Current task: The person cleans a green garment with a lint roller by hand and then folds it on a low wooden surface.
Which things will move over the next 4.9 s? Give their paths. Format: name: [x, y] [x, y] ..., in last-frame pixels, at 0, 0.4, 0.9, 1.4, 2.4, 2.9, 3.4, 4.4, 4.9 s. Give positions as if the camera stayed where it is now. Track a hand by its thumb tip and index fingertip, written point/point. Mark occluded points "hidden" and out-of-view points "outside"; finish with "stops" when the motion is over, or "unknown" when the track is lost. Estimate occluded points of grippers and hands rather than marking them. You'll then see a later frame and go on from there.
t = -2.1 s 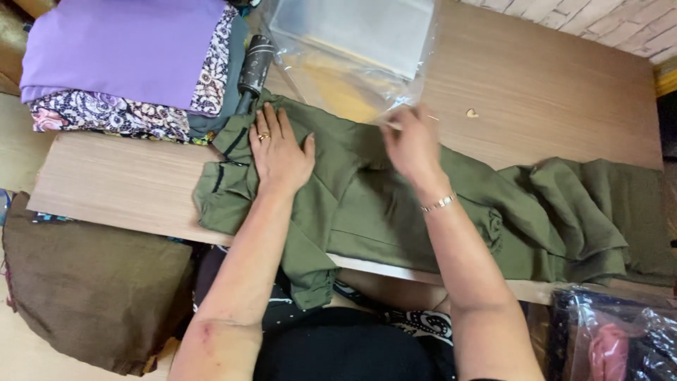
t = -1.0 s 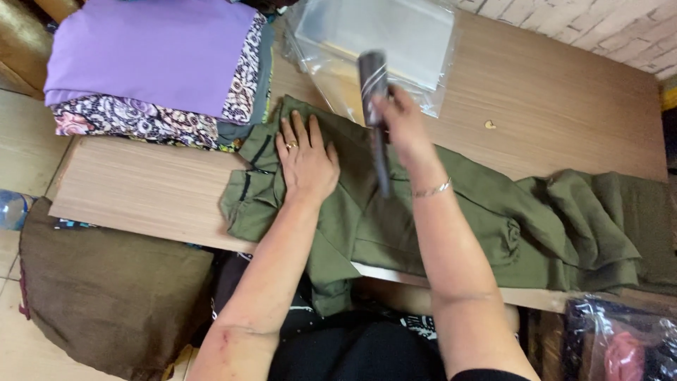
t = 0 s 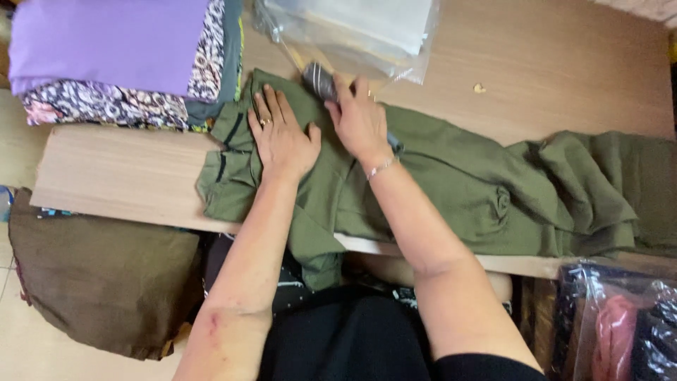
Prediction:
gray lint roller: [327, 88] [304, 98] [291, 87] [291, 80] [362, 127] [480, 158] [375, 135] [486, 147] [390, 136]
left hand: [311, 128]/[277, 93] [295, 132]/[256, 91] [295, 133]/[257, 93] [298, 132]/[262, 86] [358, 104]/[341, 83] [349, 130]/[329, 100] stops
right hand: [328, 105]/[336, 77] [308, 114]/[309, 85] [298, 97]/[300, 70] [294, 95]/[298, 67] [367, 154]/[376, 120] [472, 179]/[493, 156] [385, 163]/[397, 134] [475, 169]/[499, 147] [401, 169]/[410, 139]

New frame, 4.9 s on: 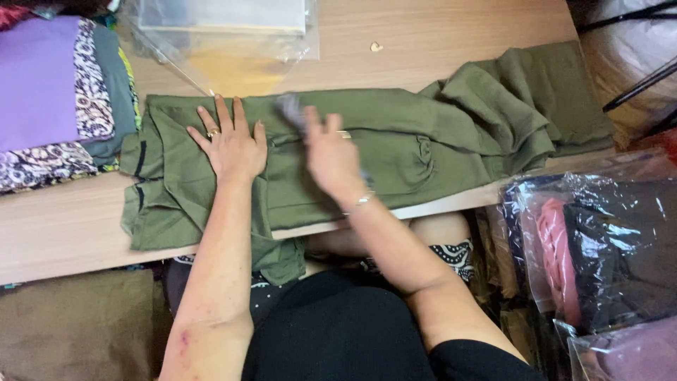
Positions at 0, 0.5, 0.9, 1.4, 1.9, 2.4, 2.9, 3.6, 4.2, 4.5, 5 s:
gray lint roller: [296, 116] [295, 118] [404, 101] [312, 123] [313, 128] [392, 108] [405, 106] [413, 108] [409, 98] [283, 129] [373, 97]
right hand: [317, 144]/[316, 113] [317, 145]/[317, 112] [405, 124]/[416, 97] [330, 148]/[328, 118] [328, 154]/[329, 124] [389, 134]/[402, 107] [403, 133]/[412, 105] [411, 130]/[424, 105] [405, 120]/[418, 94] [302, 151]/[297, 120] [375, 122]/[384, 96]

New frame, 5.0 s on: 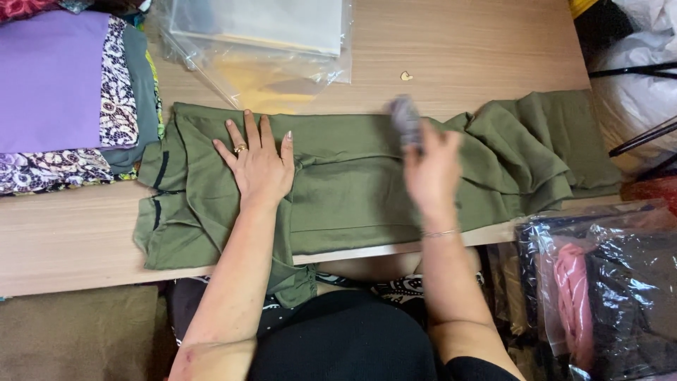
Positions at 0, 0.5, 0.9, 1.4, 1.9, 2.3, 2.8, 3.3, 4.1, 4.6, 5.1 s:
green long-sleeved garment: [378, 178] [378, 178] [378, 178] [378, 178] [378, 178] [378, 178] [378, 178] [378, 209] [380, 219] [375, 204] [377, 181]
gray lint roller: [407, 126] [440, 128] [334, 152] [447, 98] outside [280, 2] [292, 52] stops
left hand: [288, 135]/[263, 119] [289, 136]/[264, 119] [288, 135]/[263, 119] [289, 137]/[263, 118] [291, 136]/[264, 119] [290, 134]/[264, 119] [288, 135]/[261, 116] [235, 142]/[229, 135] [239, 145]/[239, 151] [263, 176]/[226, 155] [224, 128]/[215, 126]
right hand: [406, 151]/[418, 127] [438, 151]/[453, 129] [355, 179]/[353, 146] [438, 123]/[458, 85] [296, 31]/outside [284, 49]/[292, 3] [412, 164]/[437, 141] [298, 265]/[306, 254] [285, 257]/[295, 264] [357, 158]/[359, 165] [407, 190]/[429, 186]

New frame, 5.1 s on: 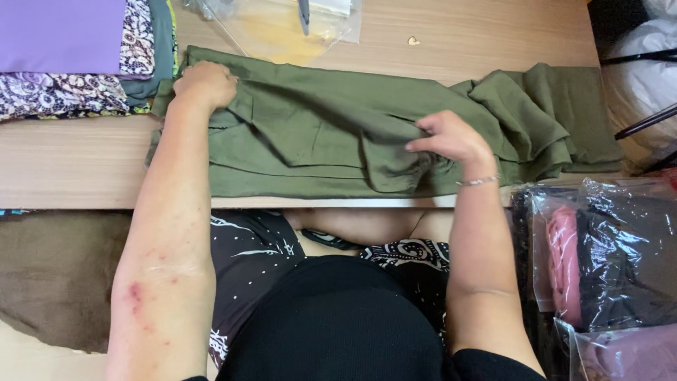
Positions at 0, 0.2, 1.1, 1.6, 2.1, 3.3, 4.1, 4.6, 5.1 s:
green long-sleeved garment: [379, 132] [384, 131] [390, 135] [385, 134] [385, 134] [409, 143] [407, 147] [383, 142] [377, 146]
left hand: [237, 76]/[229, 77] [244, 77]/[230, 78] [349, 138]/[322, 96] [343, 143]/[320, 105] [337, 163]/[302, 110] [241, 109]/[238, 82] [340, 125]/[328, 105] [337, 130]/[325, 110] [310, 140]/[318, 115]
right hand: [408, 147]/[429, 143] [450, 132]/[460, 136] [459, 98]/[470, 86] [383, 127]/[415, 103] [382, 128]/[414, 104] [346, 110]/[341, 96] [345, 149]/[356, 122] [466, 115]/[479, 109] [493, 144]/[522, 139]

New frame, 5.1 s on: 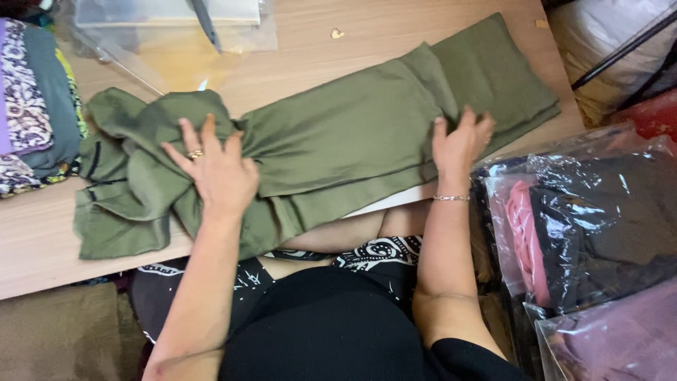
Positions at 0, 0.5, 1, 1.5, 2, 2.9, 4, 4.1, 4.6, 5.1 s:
green long-sleeved garment: [317, 150] [300, 159] [303, 154] [294, 156] [298, 158] [335, 142] [320, 119] [319, 119] [326, 129] [281, 145]
left hand: [238, 163]/[239, 137] [250, 151]/[242, 130] [270, 171]/[246, 145] [272, 169]/[246, 148] [254, 163]/[235, 144] [243, 159]/[239, 184] [146, 122]/[155, 145] [154, 126]/[157, 139] [175, 126]/[163, 118] [195, 131]/[164, 129]
right hand: [439, 122]/[467, 110] [382, 125]/[411, 110] [456, 97]/[494, 96] [378, 126]/[405, 105] [396, 116]/[418, 92] [371, 117]/[390, 91] [423, 107]/[450, 90] [428, 108]/[457, 91] [359, 140]/[388, 117] [291, 161]/[295, 141]

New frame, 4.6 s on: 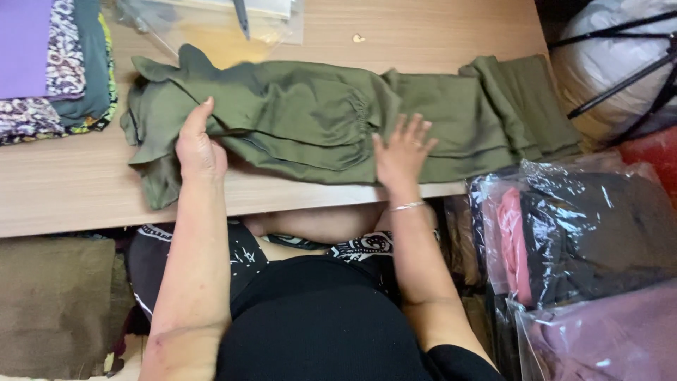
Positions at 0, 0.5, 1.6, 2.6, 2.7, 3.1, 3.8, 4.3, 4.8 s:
green long-sleeved garment: [344, 122] [303, 128] [300, 137] [235, 129] [253, 128] [321, 106] [245, 107] [238, 105] [277, 104]
left hand: [209, 96]/[198, 89] [227, 103]/[197, 99] [233, 118]/[211, 119] [148, 75]/[152, 92] [160, 78]/[174, 108] [211, 107]/[218, 142] [190, 103]/[208, 101] [159, 111]/[166, 95] [180, 112]/[198, 99]
right hand: [373, 137]/[401, 120] [310, 143]/[316, 127] [421, 106]/[438, 101] [342, 145]/[334, 131] [382, 129]/[373, 115] [477, 127]/[486, 119] [275, 98]/[278, 55] [380, 107]/[408, 101] [455, 100]/[460, 99]

